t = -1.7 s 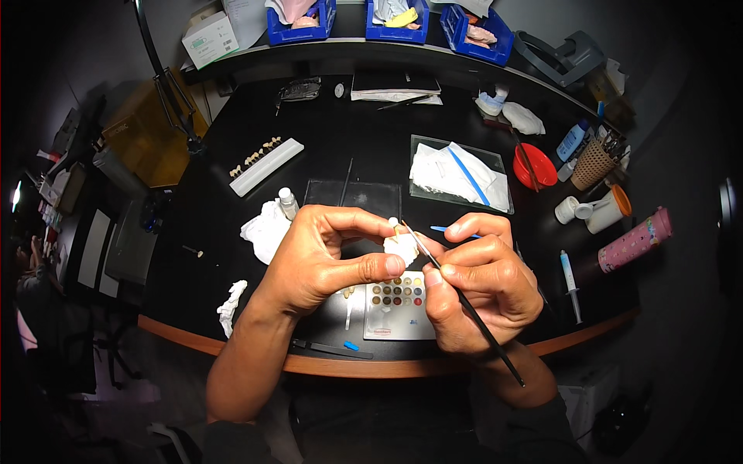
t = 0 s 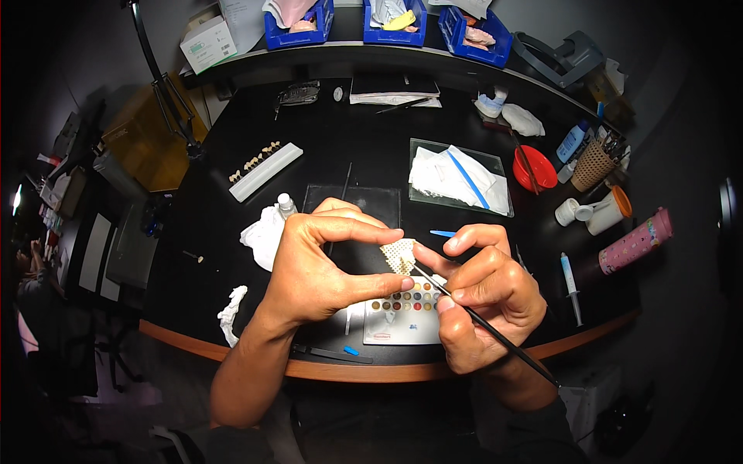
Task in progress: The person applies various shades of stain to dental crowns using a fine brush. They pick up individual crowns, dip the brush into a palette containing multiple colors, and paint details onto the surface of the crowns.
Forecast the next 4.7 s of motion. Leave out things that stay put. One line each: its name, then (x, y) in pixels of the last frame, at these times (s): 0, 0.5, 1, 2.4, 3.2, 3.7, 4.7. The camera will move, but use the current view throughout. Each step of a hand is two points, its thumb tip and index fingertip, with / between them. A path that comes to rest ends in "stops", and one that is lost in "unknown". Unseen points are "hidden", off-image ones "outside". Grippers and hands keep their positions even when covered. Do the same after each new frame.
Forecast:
white honeycomb holder with dental crown on a peg: hidden (399, 256) (399, 256) (398, 260) (379, 240) stops
fine black-handled brush: (484, 324) (484, 319) (483, 319) (494, 311) (566, 305) (547, 304) (528, 270)
metal scalpel: hidden hidden hidden hidden (525, 289) (524, 279) (469, 236)
right hand: (445, 297)/(456, 298) (436, 292)/(454, 292) (435, 293)/(451, 292) (450, 291)/(471, 285) (541, 273)/(547, 272) (533, 283)/(542, 284) (471, 248)/(483, 246)

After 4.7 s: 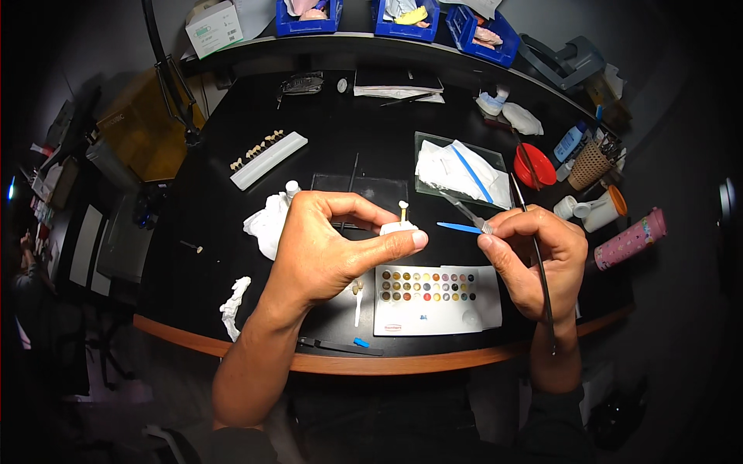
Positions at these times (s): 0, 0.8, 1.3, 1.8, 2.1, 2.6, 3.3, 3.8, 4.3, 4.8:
fine black-handled brush: (539, 258) (500, 269) stops
metal scalpel: (483, 225) (453, 238) stops
right hand: (484, 237)/(496, 234) (458, 246)/(463, 241) (458, 246)/(462, 242) (458, 246)/(462, 240) (458, 244)/(462, 240) stops

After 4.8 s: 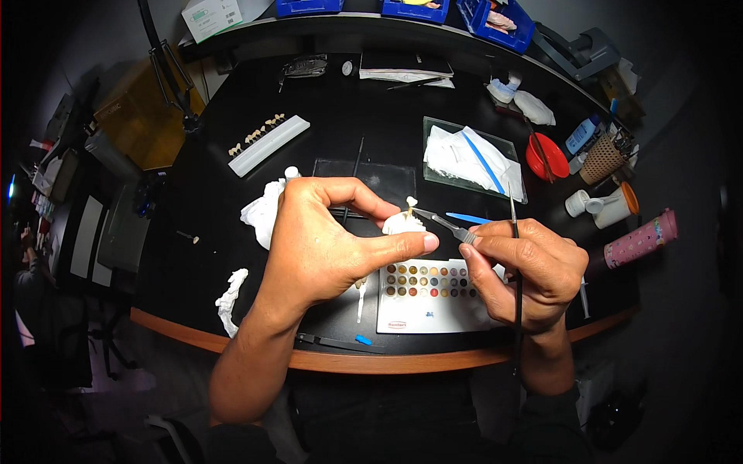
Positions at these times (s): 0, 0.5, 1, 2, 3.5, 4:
fine black-handled brush: (519, 274) (518, 274) (559, 264) (525, 346) (498, 290) (495, 277)
metal scalpel: (467, 237) (467, 237) (517, 234) (533, 291) hidden hidden
left hand: (422, 243)/(399, 223) (422, 243)/(399, 225) (417, 237)/(395, 219) (415, 234)/(395, 213) (432, 249)/(411, 230) (434, 251)/(408, 236)
right hand: (471, 244)/(478, 243) (471, 244)/(478, 242) (519, 246)/(525, 243) (506, 329)/(503, 318) (470, 271)/(474, 260) (467, 260)/(464, 248)

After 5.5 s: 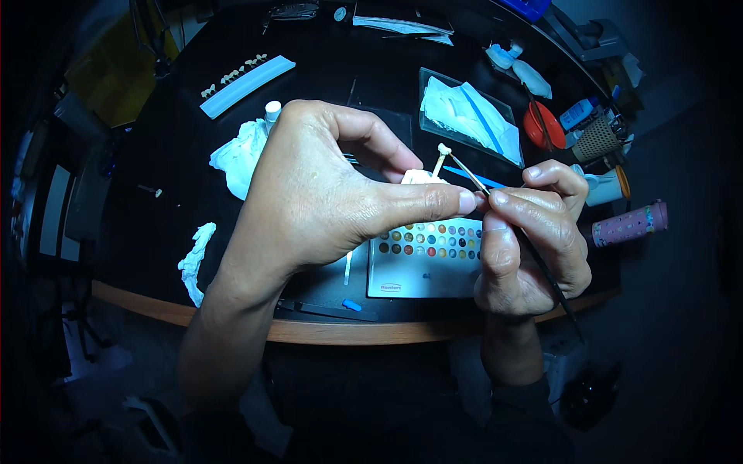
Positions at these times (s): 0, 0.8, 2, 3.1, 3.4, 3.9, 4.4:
fine black-handled brush: (524, 238) (524, 239) (522, 241) (537, 302) (537, 302) (537, 302) (549, 294)
left hand: (452, 202)/(415, 181) (451, 201)/(414, 180) (454, 209)/(411, 184) (444, 201)/(408, 172) (438, 197)/(400, 168) (439, 197)/(405, 167) (459, 204)/(417, 183)
right hand: (486, 222)/(491, 195) (487, 223)/(493, 202) (487, 226)/(487, 204) (508, 290)/(502, 289) unknown

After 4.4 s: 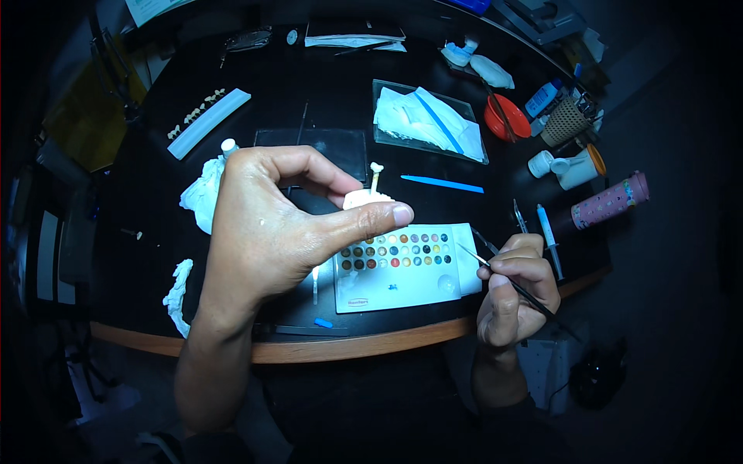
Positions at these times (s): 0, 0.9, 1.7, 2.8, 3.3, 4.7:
fine black-handled brush: (519, 289) (469, 248) (470, 247) (466, 249) (467, 249) (461, 250)
right hand: (495, 275)/(497, 265) (427, 234)/(430, 212) (426, 233)/(431, 213) (424, 236)/(428, 215) (424, 233)/(430, 212) (412, 242)/(428, 215)

